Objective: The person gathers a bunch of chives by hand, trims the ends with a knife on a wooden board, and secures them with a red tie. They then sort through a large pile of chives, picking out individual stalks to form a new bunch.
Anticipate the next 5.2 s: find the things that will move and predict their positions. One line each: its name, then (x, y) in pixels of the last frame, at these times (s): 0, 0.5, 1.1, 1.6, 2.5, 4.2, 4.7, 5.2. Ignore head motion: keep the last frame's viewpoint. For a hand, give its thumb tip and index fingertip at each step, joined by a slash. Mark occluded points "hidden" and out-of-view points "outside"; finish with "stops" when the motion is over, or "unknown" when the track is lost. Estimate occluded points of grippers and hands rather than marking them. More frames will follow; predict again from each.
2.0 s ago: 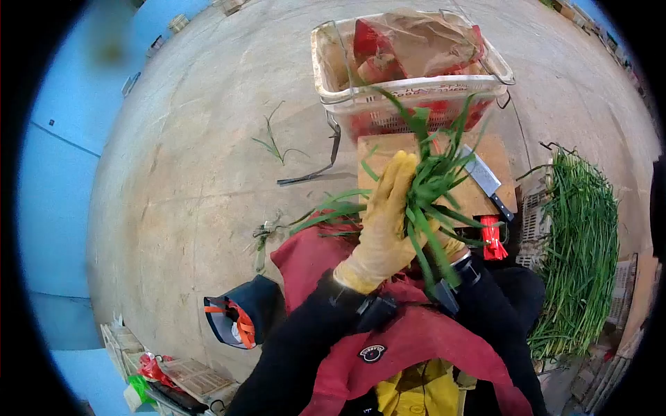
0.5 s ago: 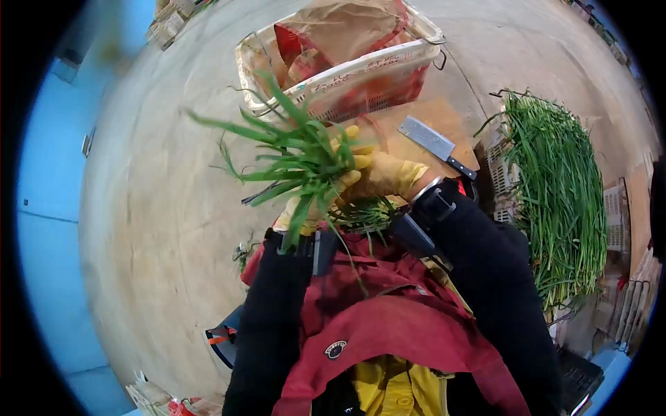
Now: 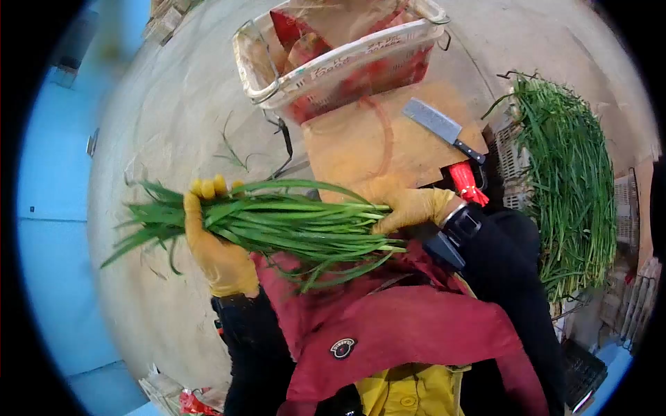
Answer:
bunch of green chives: (281, 222) (272, 250) (271, 255) (283, 245) (282, 255) (277, 257) (276, 259) (267, 267)
left hand: (189, 199)/(200, 186) (212, 283)/(217, 271) (203, 285)/(209, 273) (227, 268)/(236, 260) (212, 252)/(221, 243) (210, 260)/(218, 250) (207, 259)/(216, 250) (205, 263)/(214, 255)
right hand: (372, 237)/(360, 223) (384, 208)/(373, 215) (364, 219)/(356, 216) (351, 239)/(340, 205) (338, 231)/(331, 235) (430, 230)/(434, 231) (344, 223)/(330, 214) (425, 228)/(420, 219)

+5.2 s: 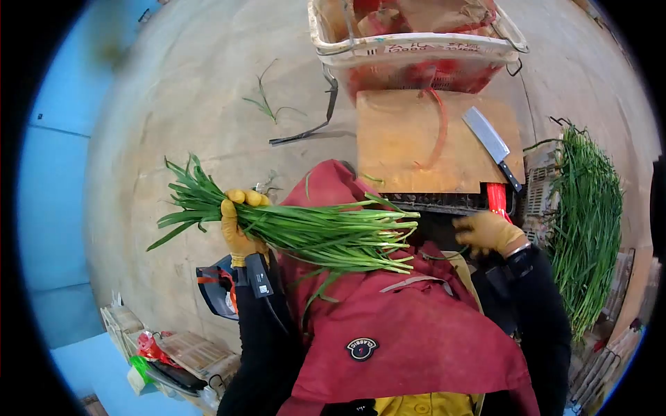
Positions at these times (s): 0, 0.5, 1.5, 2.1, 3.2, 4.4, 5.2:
bunch of green chives: (297, 229) (301, 223) (299, 221) (310, 216) (301, 217) (300, 226) (289, 225)
left hand: (223, 205)/(237, 199) (225, 202)/(240, 195) (226, 214)/(239, 203) (236, 221)/(247, 211) (232, 223)/(242, 214) (226, 217)/(237, 207) (225, 216)/(239, 206)
right hand: (460, 234)/(456, 225) (438, 224)/(439, 221) (455, 235)/(455, 231) (376, 230)/(367, 230) (416, 218)/(405, 202) (436, 216)/(434, 217) (358, 229)/(356, 221)

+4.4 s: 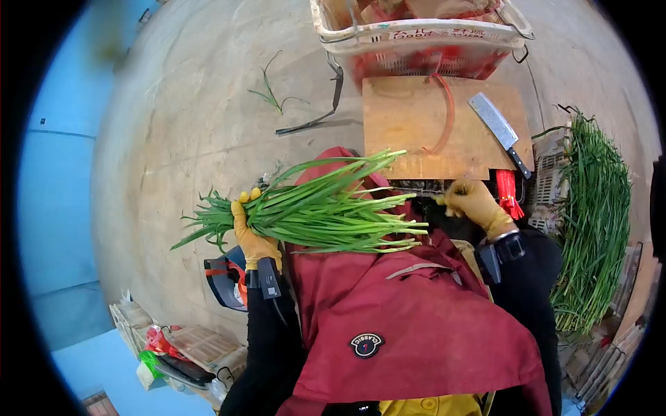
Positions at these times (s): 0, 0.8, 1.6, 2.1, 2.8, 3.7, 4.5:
bunch of green chives: (307, 213) (296, 212) (306, 211) (313, 216) (311, 209) (307, 214) (349, 242)
left hand: (231, 206)/(243, 196) (231, 204)/(244, 194) (232, 207)/(243, 195) (232, 198)/(241, 193) (236, 193)/(245, 188) (226, 204)/(237, 198) (319, 317)/(344, 303)
right hand: (446, 202)/(443, 203) (366, 214)/(364, 206) (421, 243)/(423, 240) (414, 183)/(406, 167) (405, 210)/(402, 202) (436, 217)/(435, 219) (425, 210)/(404, 199)

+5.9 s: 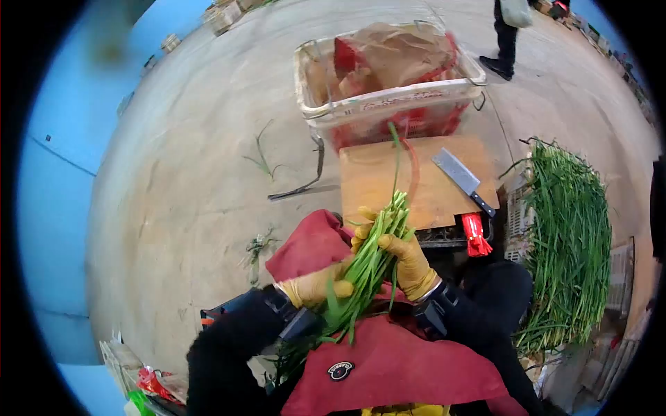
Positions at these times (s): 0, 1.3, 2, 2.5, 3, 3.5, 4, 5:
bunch of green chives: (354, 283) (357, 288) (359, 281) (370, 282) (367, 279) (352, 283) (366, 299) (376, 286)
left hand: (354, 293)/(370, 260) (346, 260)/(383, 269) (361, 303)/(382, 275) (367, 308)/(389, 276) (367, 303)/(384, 273) (344, 301)/(371, 275) (368, 293)/(392, 286) (380, 277)/(389, 267)
right hand: (384, 236)/(369, 211) (400, 270)/(392, 255) (513, 233)/(506, 224) (451, 224)/(441, 234) (406, 264)/(399, 270) (429, 263)/(421, 256) (435, 225)/(411, 221) (423, 271)/(404, 243)

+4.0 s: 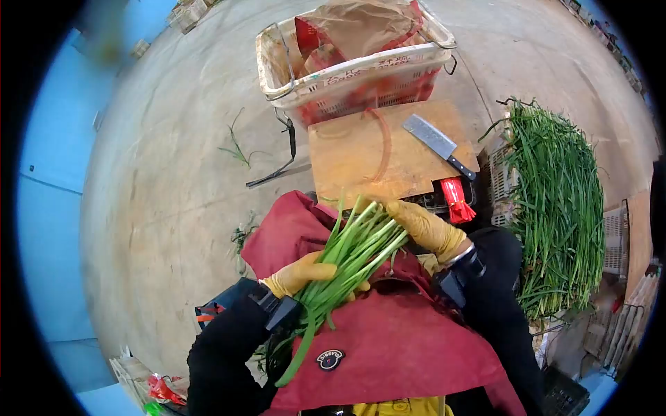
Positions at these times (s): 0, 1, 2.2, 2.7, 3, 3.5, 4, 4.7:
bunch of green chives: (335, 276) (347, 261) (350, 261) (350, 262) (350, 263) (346, 262) (342, 262) (350, 258)
left hand: (333, 268)/(363, 259) (348, 251)/(361, 240) (348, 256)/(352, 239) stops
right hand: (400, 190)/(377, 189) (396, 241)/(373, 213) (424, 187)/(422, 191) (386, 250)/(381, 239) (387, 257)/(385, 252) (379, 262)/(381, 257) (373, 251)/(373, 247) (503, 174)/(498, 175)

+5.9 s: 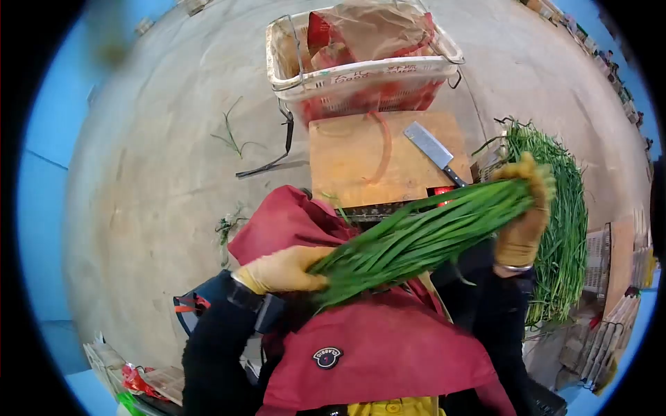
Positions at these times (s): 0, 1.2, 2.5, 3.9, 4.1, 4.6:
bunch of green chives: (416, 239) (228, 136) (363, 140) (401, 164) stops
red tie strip: (387, 145) hidden (401, 148) (421, 157) stops
left hand: (326, 279)/(344, 256) (226, 107)/(196, 90) (360, 145)/(379, 122) (395, 188)/(403, 151) (399, 194)/(405, 157) (402, 197)/(406, 165)
right hand: (536, 177)/(526, 161) (401, 125)/(385, 121) (391, 193)/(391, 196) (558, 283)/(573, 274) (575, 281)/(578, 276) (556, 285)/(570, 276)

